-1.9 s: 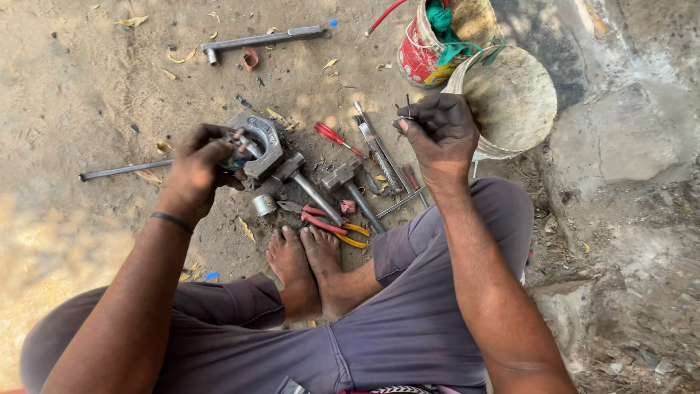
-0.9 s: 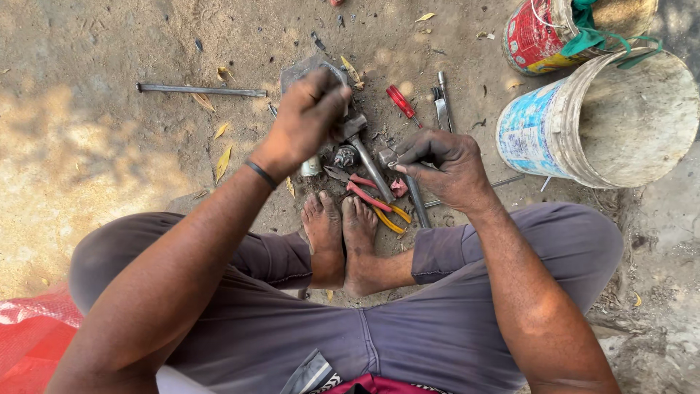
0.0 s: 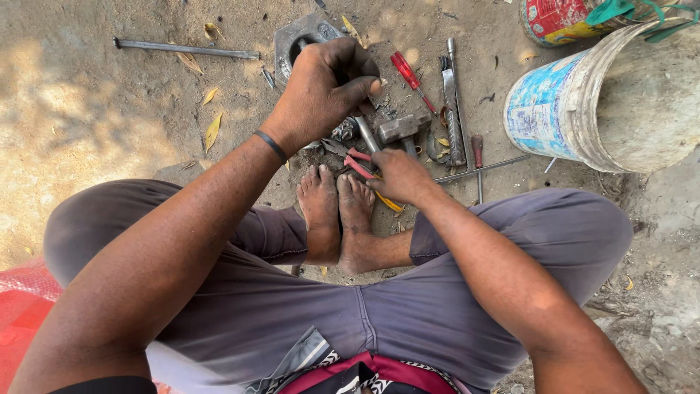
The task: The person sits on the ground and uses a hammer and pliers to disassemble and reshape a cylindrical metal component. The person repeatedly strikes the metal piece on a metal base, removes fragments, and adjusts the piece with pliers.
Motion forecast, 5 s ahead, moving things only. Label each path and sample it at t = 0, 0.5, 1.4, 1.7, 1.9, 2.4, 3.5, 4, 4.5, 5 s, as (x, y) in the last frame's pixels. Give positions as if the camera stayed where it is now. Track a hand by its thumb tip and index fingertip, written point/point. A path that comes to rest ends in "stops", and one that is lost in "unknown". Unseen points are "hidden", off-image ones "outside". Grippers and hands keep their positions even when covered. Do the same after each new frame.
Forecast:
pink-handled pliers: (355, 160) (353, 157) (400, 110) (377, 117) (397, 117) (375, 109) (584, 112) outside outside outside
small silver metal piece with wire: (382, 83) (364, 63) (342, 5) (348, 39) (340, 32) (351, 26) outside (680, 25) outside outside
left hand: (377, 82)/(369, 79) (355, 63)/(358, 59) (330, 6)/outside (333, 33)/(342, 26) (326, 30)/(336, 22) (337, 22)/(340, 18) outside (667, 21)/outside outside outside
right hand: (372, 181)/(379, 168) (347, 168)/(359, 154) (400, 119)/(397, 122) (391, 130)/(389, 134) (401, 129)/(389, 113) (383, 174)/(363, 147) (520, 163)/(497, 124) (604, 136)/(581, 109) (673, 113)/(637, 131) (693, 119)/(662, 143)

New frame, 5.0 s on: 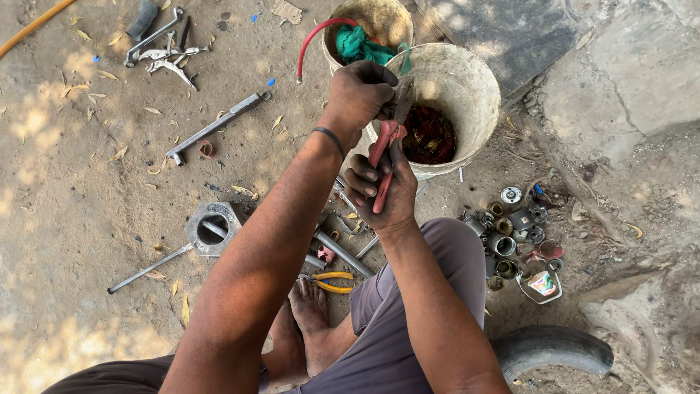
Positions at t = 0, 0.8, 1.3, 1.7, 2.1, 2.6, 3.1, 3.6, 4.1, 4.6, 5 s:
pink-handled pliers: (390, 134) (388, 144) (344, 155) (313, 213) (331, 221) stops
cylindrical metal component: (264, 257) (264, 257) (264, 257) (264, 257) (264, 257) (264, 257) (264, 261) (213, 251) (216, 243) stops
left hand: (392, 87)/(399, 77) (373, 101)/(379, 90) (513, 180)/(500, 139) (183, 242)/(183, 239) (199, 244)/(189, 238) (146, 255)/(128, 254) (166, 241)/(149, 238) (221, 285)/(202, 232) (212, 274)/(184, 238) (225, 266)/(198, 230) (230, 260)/(207, 226)
right hand: (398, 139)/(385, 170) (368, 151)/(356, 125) (335, 186)/(323, 174) (306, 224)/(320, 229) (327, 234)/(343, 224) (289, 267)/(280, 251) (262, 259)/(259, 248) (231, 255)/(224, 249) (249, 237)/(245, 235) (229, 243)/(232, 241) (227, 244)/(231, 240)

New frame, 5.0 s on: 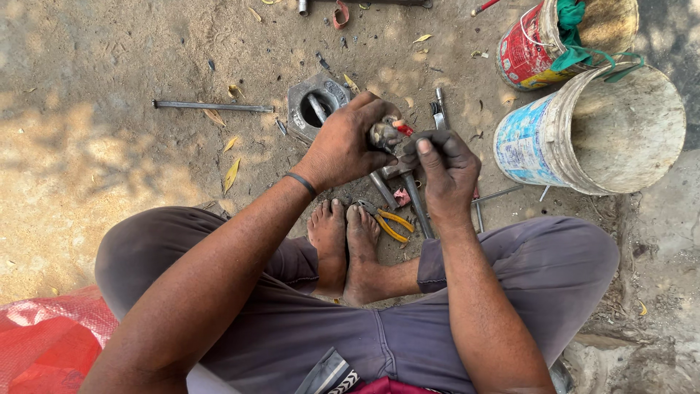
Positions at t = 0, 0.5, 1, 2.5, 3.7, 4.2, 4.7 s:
hammer with shiny steel handle: (381, 185) (381, 185) (381, 185) (367, 134) (416, 75) (418, 100) (382, 103)
cylindrical metal component: (389, 136) (363, 140) (361, 134) (345, 109) (354, 114) (354, 114) (351, 104)
left hand: (393, 159)/(393, 109) (369, 99)/(371, 109) (366, 155)/(354, 120) (358, 128)/(343, 89) (356, 133)/(349, 100) (362, 129)/(352, 97) (365, 118)/(346, 81)
right hand: (421, 143)/(419, 141) (391, 150)/(390, 152) (371, 161)/(368, 132) (374, 166)/(381, 183) (411, 133)/(404, 144) (413, 136)/(410, 155) (382, 141)/(387, 159)

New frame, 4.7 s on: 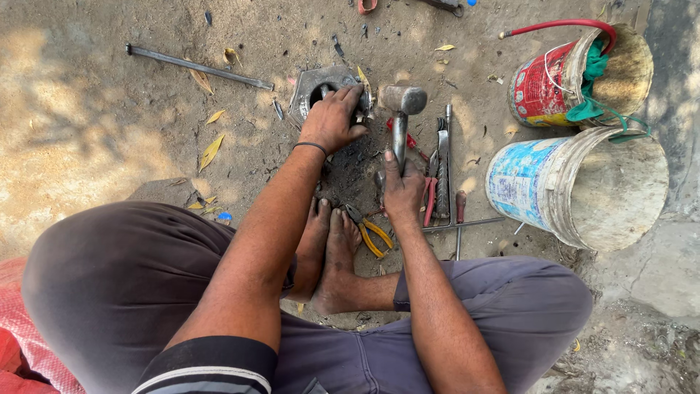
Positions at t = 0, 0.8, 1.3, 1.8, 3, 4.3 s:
hammer with shiny steel handle: (400, 118) (398, 119) (406, 127) (390, 129) (385, 131) (409, 125)
left hand: (373, 124)/(362, 79) (365, 129)/(369, 88) (361, 124)/(368, 89) (364, 134)/(364, 94) (370, 130)/(366, 86) (365, 131)/(359, 97)
right hand: (388, 155)/(387, 172) (387, 157)/(384, 175) (383, 158)/(380, 175) (378, 160)/(383, 164) (371, 160)/(377, 174) (384, 143)/(386, 160)

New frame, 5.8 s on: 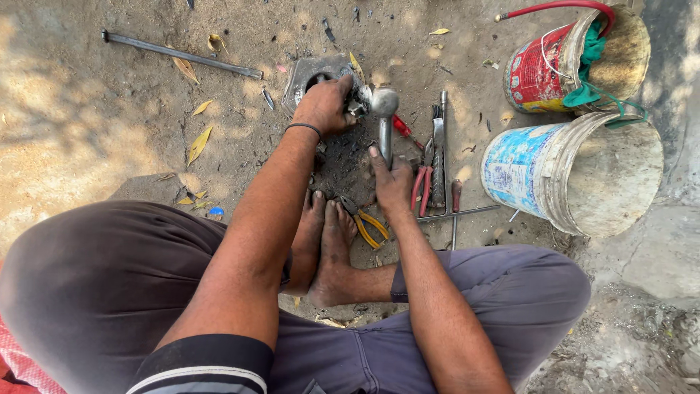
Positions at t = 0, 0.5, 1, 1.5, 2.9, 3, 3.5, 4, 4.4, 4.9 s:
hammer with shiny steel handle: (385, 120) (414, 107) (409, 117) (376, 154) (358, 174) stops
cylindrical metal component: (359, 101) (369, 100) (393, 130) (393, 130) (408, 147) (428, 147) (453, 139) (383, 141) (380, 138) (348, 96)
left hand: (355, 118)/(351, 88) (373, 102)/(361, 92) (346, 91)/(346, 84) (353, 111)/(375, 93) (414, 141)/(417, 127) (432, 144)/(433, 126) (467, 130)/(463, 96) (394, 113)/(391, 118) (393, 96)/(375, 113) (357, 51)/(354, 78)
right hand: (372, 147)/(374, 166) (390, 139)/(390, 158) (387, 142)/(385, 163) (368, 185)/(381, 188) (418, 141)/(415, 149) (447, 137)/(429, 139) (480, 129)/(456, 126) (406, 130)/(391, 136) (400, 130)/(379, 133) (408, 131)/(406, 119)

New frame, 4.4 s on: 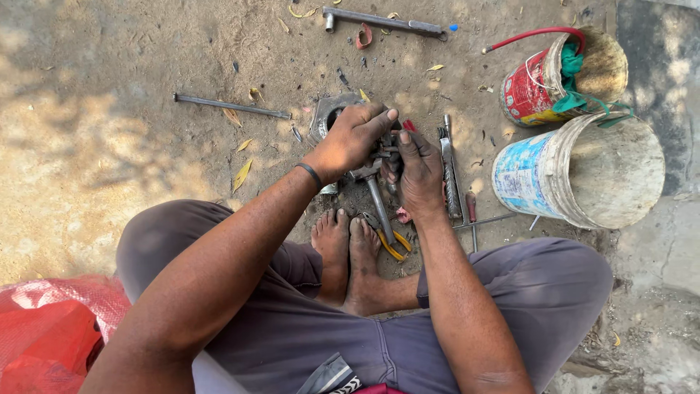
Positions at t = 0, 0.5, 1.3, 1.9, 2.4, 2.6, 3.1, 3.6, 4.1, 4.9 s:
cylindrical metal component: (388, 146) (359, 115) (362, 114) (335, 121) (319, 126) (352, 128) (373, 130) (377, 103) (368, 117) (366, 132)
small dark metal fragment: hidden (398, 135) (381, 145) (389, 143) (614, 216) hidden hidden hidden hidden hidden
left hand: (395, 112)/(383, 129) (363, 80)/(363, 103) (370, 78)/(369, 101) (353, 94)/(347, 105) (346, 106)/(339, 109) (371, 98)/(361, 105) (369, 78)/(390, 106) (363, 78)/(398, 75) (376, 110)/(372, 107) (377, 142)/(372, 109)
right hand: (403, 136)/(387, 143) (410, 137)/(408, 129) (371, 139)/(377, 132) (380, 132)/(389, 142) (612, 225)/(623, 224) (625, 255)/(634, 255) (407, 169)/(414, 161) (370, 212)/(380, 202) (367, 214)/(376, 205) (370, 200)/(378, 200)

